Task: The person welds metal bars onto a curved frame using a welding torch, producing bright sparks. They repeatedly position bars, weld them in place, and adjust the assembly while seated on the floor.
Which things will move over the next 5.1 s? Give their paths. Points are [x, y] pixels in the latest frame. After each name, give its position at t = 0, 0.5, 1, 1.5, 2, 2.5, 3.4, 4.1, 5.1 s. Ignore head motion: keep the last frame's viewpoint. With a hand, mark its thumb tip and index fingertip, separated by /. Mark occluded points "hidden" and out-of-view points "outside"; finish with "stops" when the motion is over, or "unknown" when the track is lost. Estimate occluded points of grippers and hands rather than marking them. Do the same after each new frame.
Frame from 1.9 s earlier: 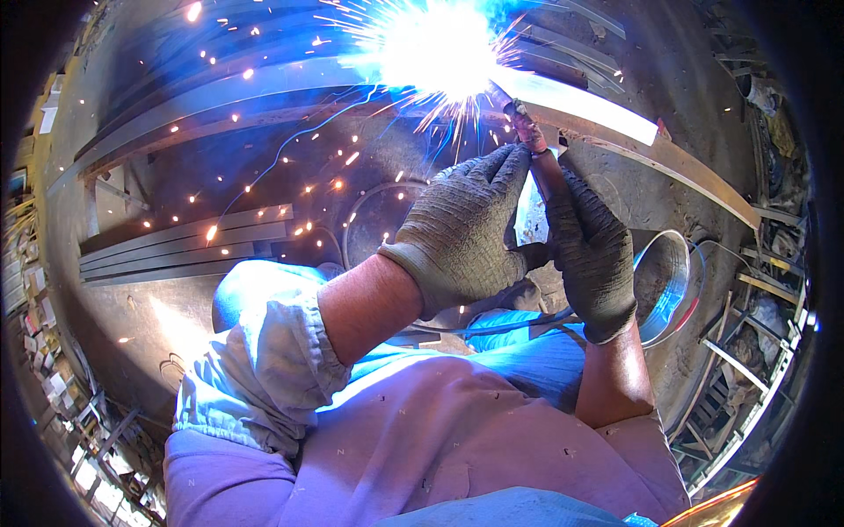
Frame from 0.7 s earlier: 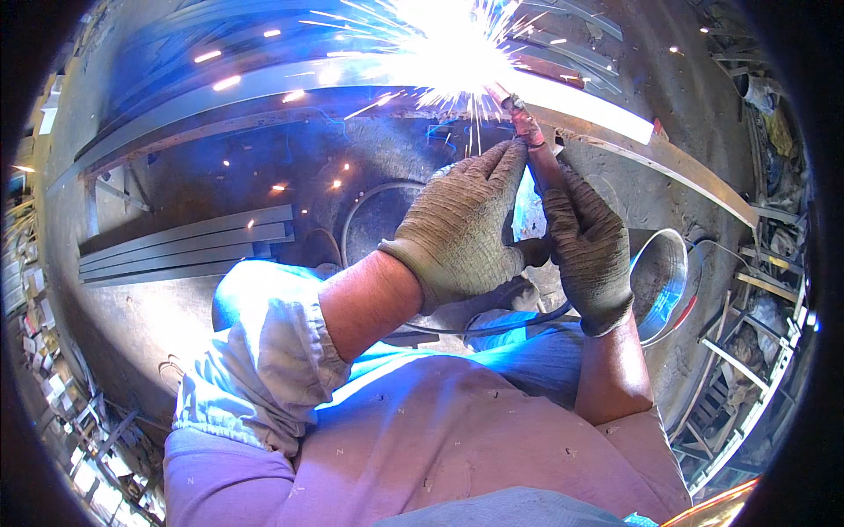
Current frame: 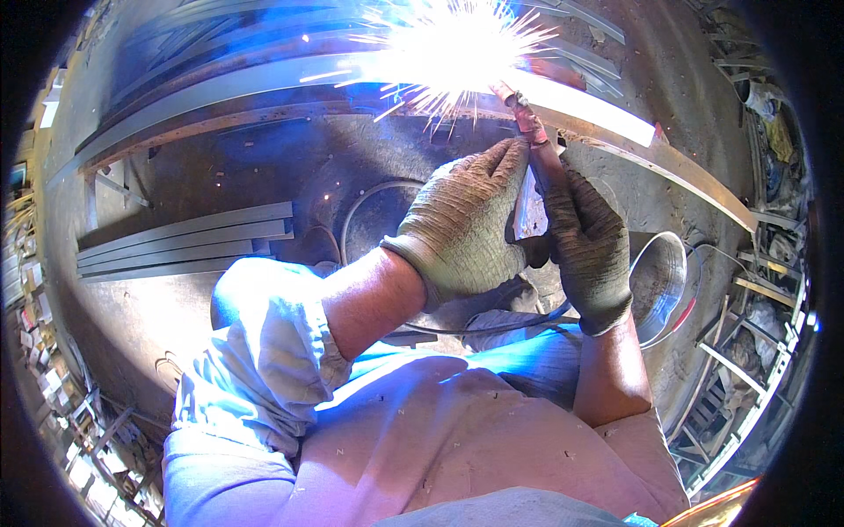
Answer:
welding torch with red handle: [534, 130] [535, 129] [534, 129] [535, 128] [535, 129] [570, 112] [592, 135] [589, 141] [569, 135]
left hand: [537, 244]/[525, 142] [536, 240]/[525, 147] [538, 240]/[526, 149] [539, 241]/[529, 148] [532, 236]/[523, 143] [511, 239]/[510, 147] [290, 88]/[285, 54] [290, 77]/[294, 52] [290, 82]/[291, 45]
right hand: [549, 187]/[539, 165] [552, 180]/[539, 164] [547, 182]/[536, 168] [548, 179]/[538, 165] [550, 179]/[536, 168] [574, 173]/[559, 166] [593, 199]/[587, 172] [591, 202]/[580, 183] [578, 192]/[573, 170]

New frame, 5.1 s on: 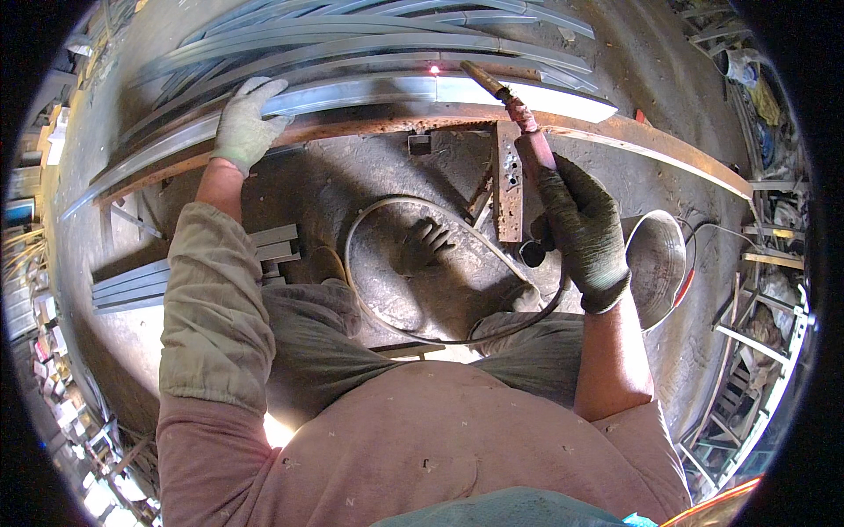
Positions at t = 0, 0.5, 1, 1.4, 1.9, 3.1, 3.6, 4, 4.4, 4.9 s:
welding torch with red handle: [526, 125] [518, 128] [502, 135] [498, 130] [496, 129] [496, 134] stops
left hand: [284, 114]/[282, 81] [295, 115]/[284, 67] [492, 229]/[490, 160] [491, 229]/[491, 152] [504, 237]/[484, 149] [497, 239]/[488, 161] [498, 238]/[491, 154] [498, 242]/[486, 153] stops
right hand: [541, 174]/[538, 157] [535, 175]/[529, 168] [520, 181]/[518, 170] [516, 174]/[513, 165] stops

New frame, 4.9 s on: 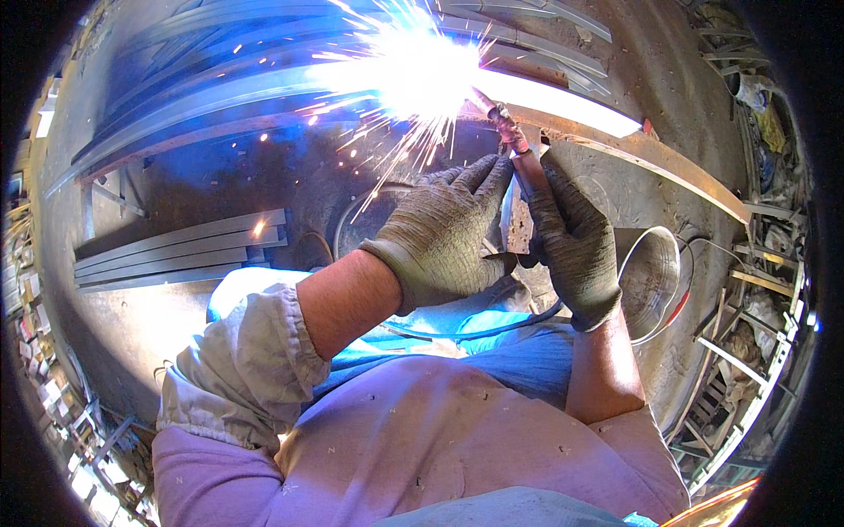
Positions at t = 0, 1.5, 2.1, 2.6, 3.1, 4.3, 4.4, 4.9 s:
welding torch with red handle: [514, 141] [513, 146] [513, 149] [512, 149] [512, 149] [555, 127] stops
left hand: [507, 259]/[502, 163] [504, 259]/[498, 165] [502, 261]/[497, 168] [502, 261]/[502, 165] [499, 262]/[501, 168] [345, 92]/[338, 38] [318, 86]/[312, 42] [311, 104]/[309, 69]
right hand: [533, 186]/[527, 175] [532, 190]/[524, 185] [531, 190]/[522, 182] [530, 190]/[522, 183] [529, 194]/[519, 187] [563, 186]/[564, 166] stops

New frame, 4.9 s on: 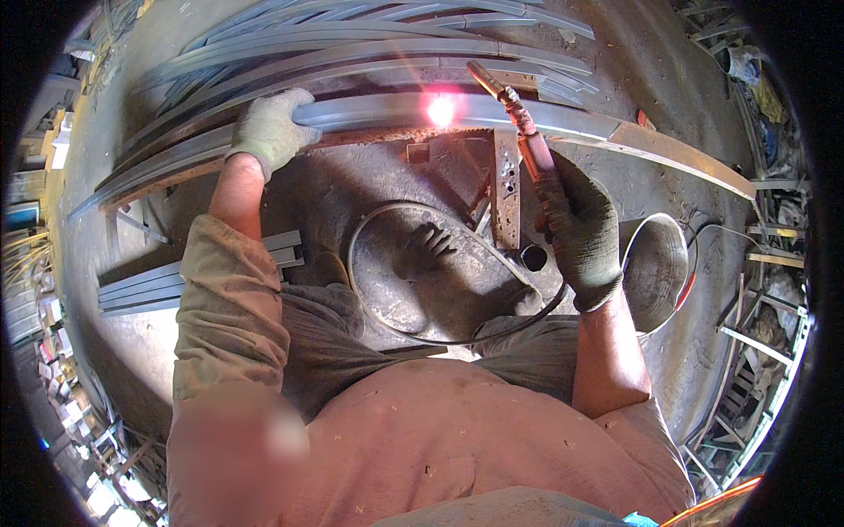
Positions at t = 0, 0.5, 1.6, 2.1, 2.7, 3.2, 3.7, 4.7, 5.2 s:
welding torch with red handle: [525, 126] [524, 128] [510, 140] stops
left hand: [313, 133]/[308, 102] [313, 122]/[312, 98] [316, 111]/[305, 86] [316, 117]/[310, 82] [501, 252]/[494, 162] [501, 250]/[492, 159] [507, 252]/[491, 159] [504, 254]/[495, 159] [500, 257]/[492, 160]
right hand: [541, 177]/[540, 160] [537, 174]/[536, 161] [529, 190]/[527, 182] [528, 186]/[528, 183] [525, 181]/[521, 183] [521, 178]/[518, 179] [517, 177]/[513, 172] [519, 175]/[515, 182] [520, 179]/[515, 175]

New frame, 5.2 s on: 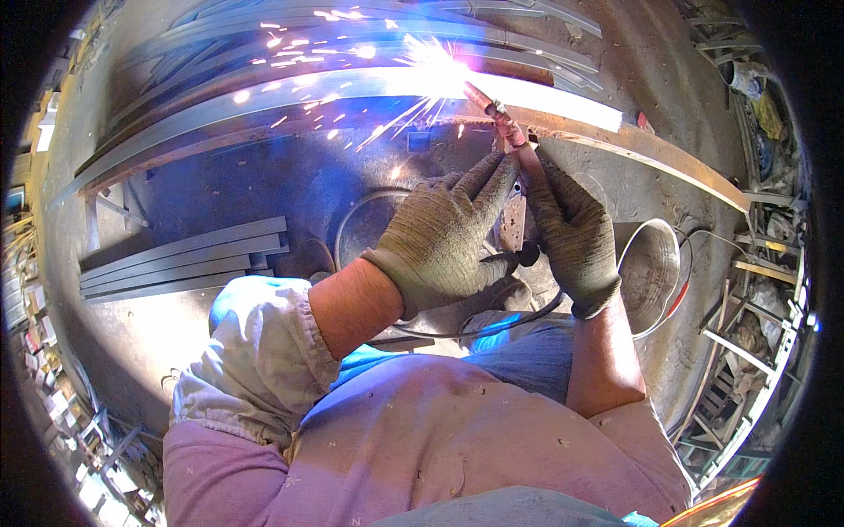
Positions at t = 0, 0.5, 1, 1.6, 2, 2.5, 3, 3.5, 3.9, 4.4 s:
left hand: [503, 259]/[503, 158] [505, 258]/[507, 156] [506, 261]/[508, 160] [506, 263]/[505, 165] [503, 260]/[507, 166] [504, 266]/[507, 166] [503, 266]/[503, 171] stops

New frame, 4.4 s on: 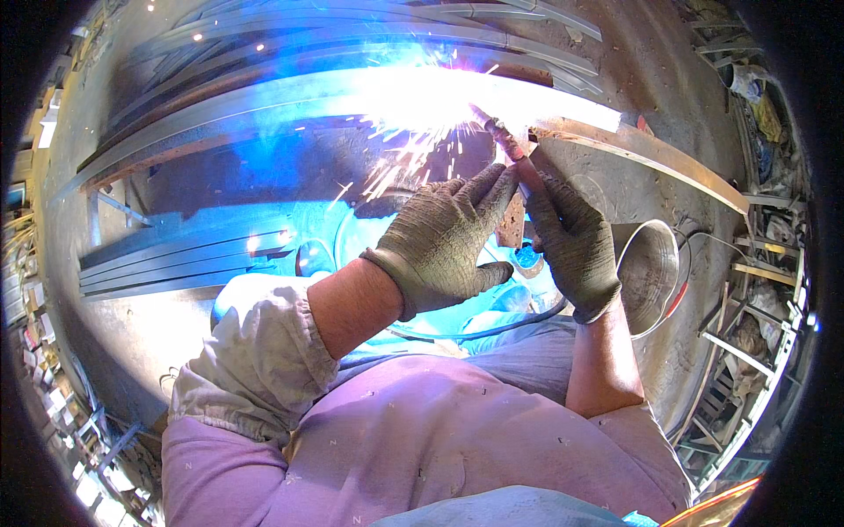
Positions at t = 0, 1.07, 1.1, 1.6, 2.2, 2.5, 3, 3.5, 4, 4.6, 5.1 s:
welding torch with red handle: [512, 148] [547, 126] [547, 126] [541, 125] [537, 125] [532, 127] [526, 131] [527, 134] [519, 133] stops
long silver square steel tube: [348, 83] [350, 82] [350, 85] [354, 99] [354, 83] stops
left hand: [505, 267]/[508, 174] [323, 100]/[310, 70] [323, 100]/[310, 71] [324, 115]/[313, 90] [325, 100]/[320, 66] stops
right hand: [529, 190]/[518, 174] [557, 180]/[557, 160] [558, 181]/[556, 161] [551, 175]/[549, 157] [547, 176]/[545, 161] [547, 175]/[547, 160] [542, 179]/[541, 181] [542, 182]/[543, 159] [536, 180]/[534, 184] [533, 176]/[528, 172] [531, 176]/[527, 166]

